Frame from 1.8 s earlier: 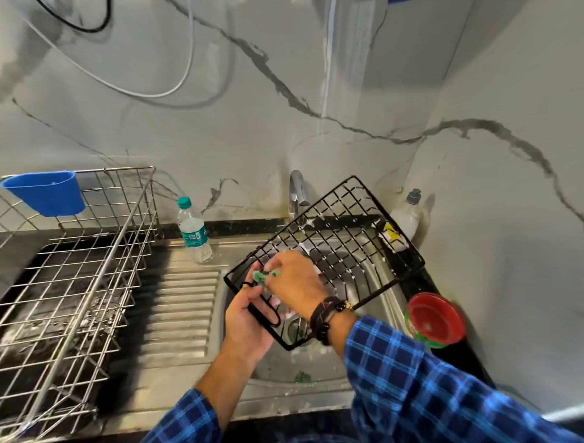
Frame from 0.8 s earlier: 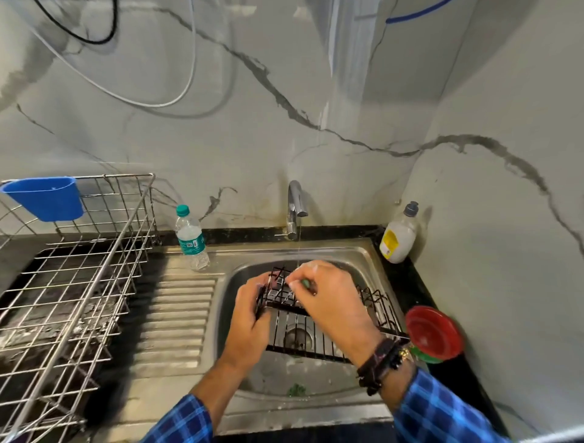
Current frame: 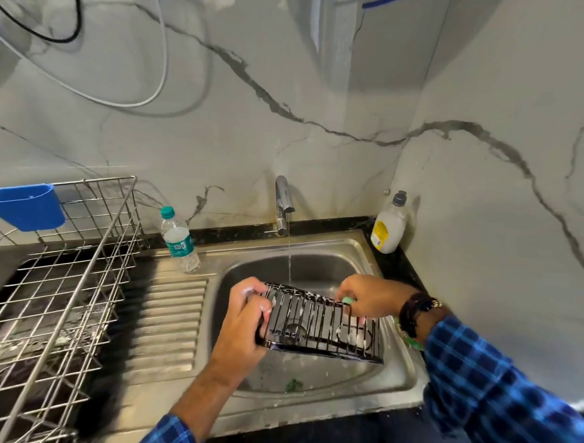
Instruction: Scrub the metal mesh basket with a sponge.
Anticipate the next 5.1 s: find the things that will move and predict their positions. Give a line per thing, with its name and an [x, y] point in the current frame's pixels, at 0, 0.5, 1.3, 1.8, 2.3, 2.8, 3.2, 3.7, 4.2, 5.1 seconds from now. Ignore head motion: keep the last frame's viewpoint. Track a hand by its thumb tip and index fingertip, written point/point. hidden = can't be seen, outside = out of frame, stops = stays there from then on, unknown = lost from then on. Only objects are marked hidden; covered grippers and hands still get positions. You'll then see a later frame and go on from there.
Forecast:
black wire mesh basket: [319, 323] [296, 318] [301, 306] [305, 302] [320, 316] [314, 302] [298, 293] [291, 321] [266, 295] [277, 291]
small green sponge: [348, 301] [332, 294] [289, 291] [266, 304] [249, 271] [250, 287] [285, 289] [293, 276] [284, 318] [287, 319]
left hand: [267, 321]/[268, 318] [244, 292]/[252, 304] [246, 278]/[258, 292] [235, 274]/[255, 277] [246, 277]/[275, 284] [237, 271]/[265, 276] [222, 266]/[245, 276] [275, 272]/[291, 259] [245, 262]/[247, 234] [232, 264]/[217, 236]
right hand: [343, 308]/[336, 303] [327, 296]/[328, 286] [286, 290]/[285, 289] [262, 303]/[261, 302] [247, 268]/[247, 263] [248, 287]/[243, 280] [286, 311]/[281, 305] [291, 280]/[287, 273] [290, 331]/[282, 327] [291, 316]/[285, 309]

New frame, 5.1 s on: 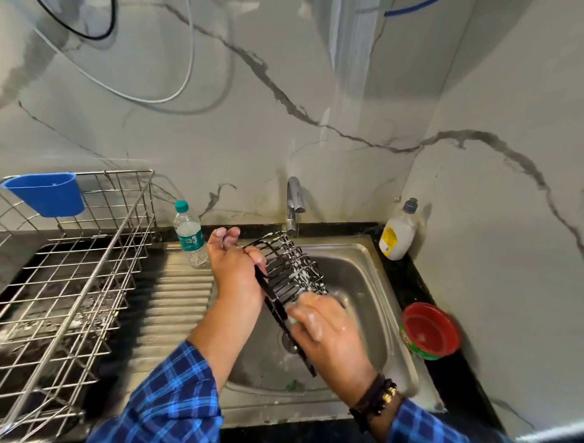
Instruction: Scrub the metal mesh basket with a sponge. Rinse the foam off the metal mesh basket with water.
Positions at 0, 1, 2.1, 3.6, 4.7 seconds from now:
black wire mesh basket: [285, 288] [280, 306] [294, 289] [294, 293] [320, 245]
small green sponge: [294, 315] [331, 339] hidden hidden [417, 317]
left hand: [243, 259]/[230, 230] [236, 241]/[226, 222] [243, 269]/[260, 279] [232, 277]/[245, 286] [263, 237]/[274, 250]
right hand: [298, 313]/[293, 305] [326, 334]/[319, 333] [349, 245]/[336, 230] [439, 284]/[435, 288] [268, 259]/[273, 234]

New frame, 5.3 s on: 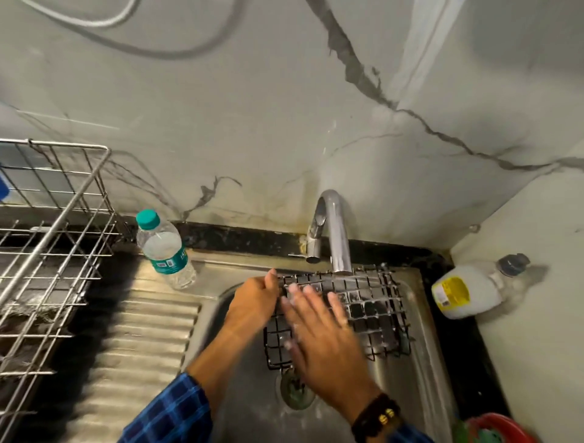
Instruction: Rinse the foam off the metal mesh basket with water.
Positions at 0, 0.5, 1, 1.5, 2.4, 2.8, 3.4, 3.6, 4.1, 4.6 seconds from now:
black wire mesh basket: [339, 315] [360, 318] [359, 331] [355, 326] [316, 320] [305, 321] [293, 313] [295, 311] [299, 300] [308, 307]
left hand: [272, 267]/[278, 293] [292, 268]/[299, 293] [299, 273]/[305, 299] [298, 268]/[301, 296] [274, 258]/[277, 272] [256, 265]/[255, 298] [236, 254]/[239, 284] [236, 256]/[236, 287] [246, 243]/[251, 254] [299, 301]/[289, 295]
right hand: [288, 335]/[293, 295] [314, 346]/[312, 316] [351, 339]/[359, 317] [322, 315]/[326, 301] [263, 329]/[284, 322] [327, 315]/[335, 292] [309, 308]/[304, 296] [307, 305]/[314, 293] [287, 341]/[302, 305] [299, 346]/[308, 310]

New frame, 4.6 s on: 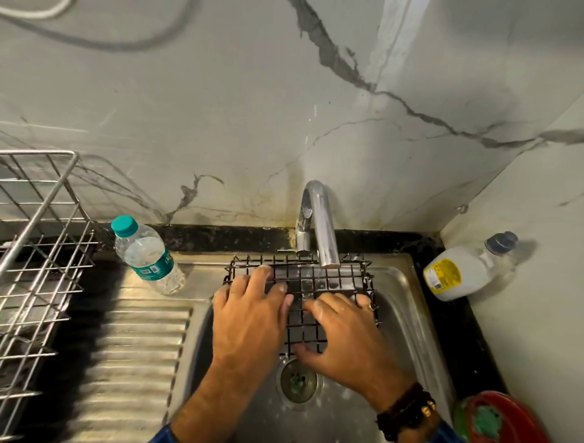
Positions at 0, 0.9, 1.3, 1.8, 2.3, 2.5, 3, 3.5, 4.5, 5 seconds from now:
black wire mesh basket: [299, 303] [285, 307] [328, 294] [297, 299] [332, 272] [336, 290] [344, 319] [340, 312] [319, 329] [309, 352]
left hand: [290, 297]/[280, 292] [283, 285]/[273, 282] [318, 274]/[308, 268] [287, 272]/[277, 271] [305, 294]/[306, 271] [318, 293]/[315, 285] [312, 280]/[301, 267] [289, 267]/[299, 248] [265, 270]/[296, 296] [247, 295]/[276, 305]
right hand: [292, 344]/[300, 306] [292, 304]/[300, 289] [334, 281]/[342, 284] [311, 300]/[308, 292] [321, 306]/[343, 301] [326, 322]/[346, 312] [329, 337]/[351, 324] [347, 297]/[351, 265] [313, 295]/[310, 278] [337, 291]/[339, 266]

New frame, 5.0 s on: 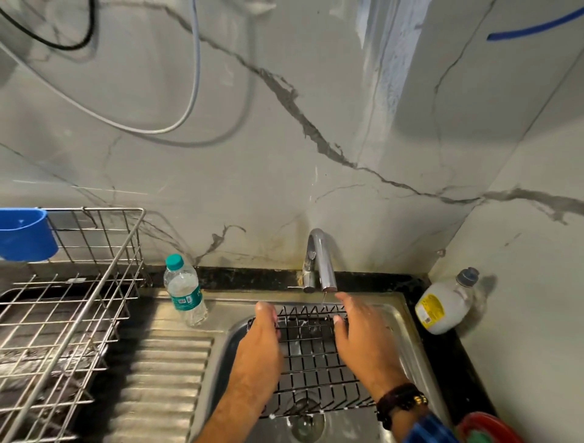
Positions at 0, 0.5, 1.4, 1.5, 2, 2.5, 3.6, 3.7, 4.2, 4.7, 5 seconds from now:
black wire mesh basket: [315, 361] [305, 370] [308, 343] [311, 348] [307, 350] [325, 330] [348, 333] [345, 334] [341, 303] [351, 276] [330, 298]
left hand: [268, 309]/[289, 319] [257, 317]/[277, 329] [300, 311]/[297, 296] [308, 305]/[303, 312] [307, 299]/[291, 317] [331, 300]/[315, 302] [291, 304]/[298, 322] [291, 318]/[298, 321] [276, 291]/[278, 270] [295, 262]/[288, 256] [284, 270]/[279, 265]
right hand: [336, 313]/[337, 295] [301, 313]/[309, 334] [311, 332]/[312, 332] [310, 331]/[313, 331] [322, 344]/[320, 340] [337, 302]/[346, 310] [307, 312]/[323, 312] [304, 338]/[326, 317] [309, 348]/[308, 338] [300, 340]/[305, 338] [350, 360]/[336, 339]

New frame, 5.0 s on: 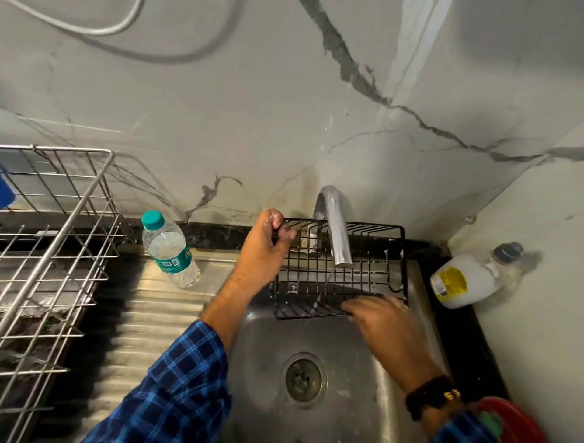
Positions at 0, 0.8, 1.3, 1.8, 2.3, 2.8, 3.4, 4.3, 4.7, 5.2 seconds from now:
black wire mesh basket: [339, 269] [292, 291] [320, 277] [343, 285] [373, 298] [381, 314] [352, 311] [362, 305] [312, 304] [305, 307]
left hand: [287, 234]/[282, 229] [235, 280]/[218, 245] [267, 322]/[259, 295] [289, 329]/[293, 323] [311, 324]/[319, 321] [307, 341]/[317, 326] [282, 344]/[289, 323] [292, 325]/[299, 318] [263, 326]/[269, 317] [248, 330]/[255, 315]
right hand: [357, 334]/[342, 312] [337, 341]/[327, 321] [364, 323]/[336, 306] [316, 334]/[304, 321] [342, 288]/[318, 269] [333, 309]/[318, 314] [297, 332]/[286, 303] [318, 281]/[312, 273] [364, 282]/[368, 267] [366, 285]/[359, 268]

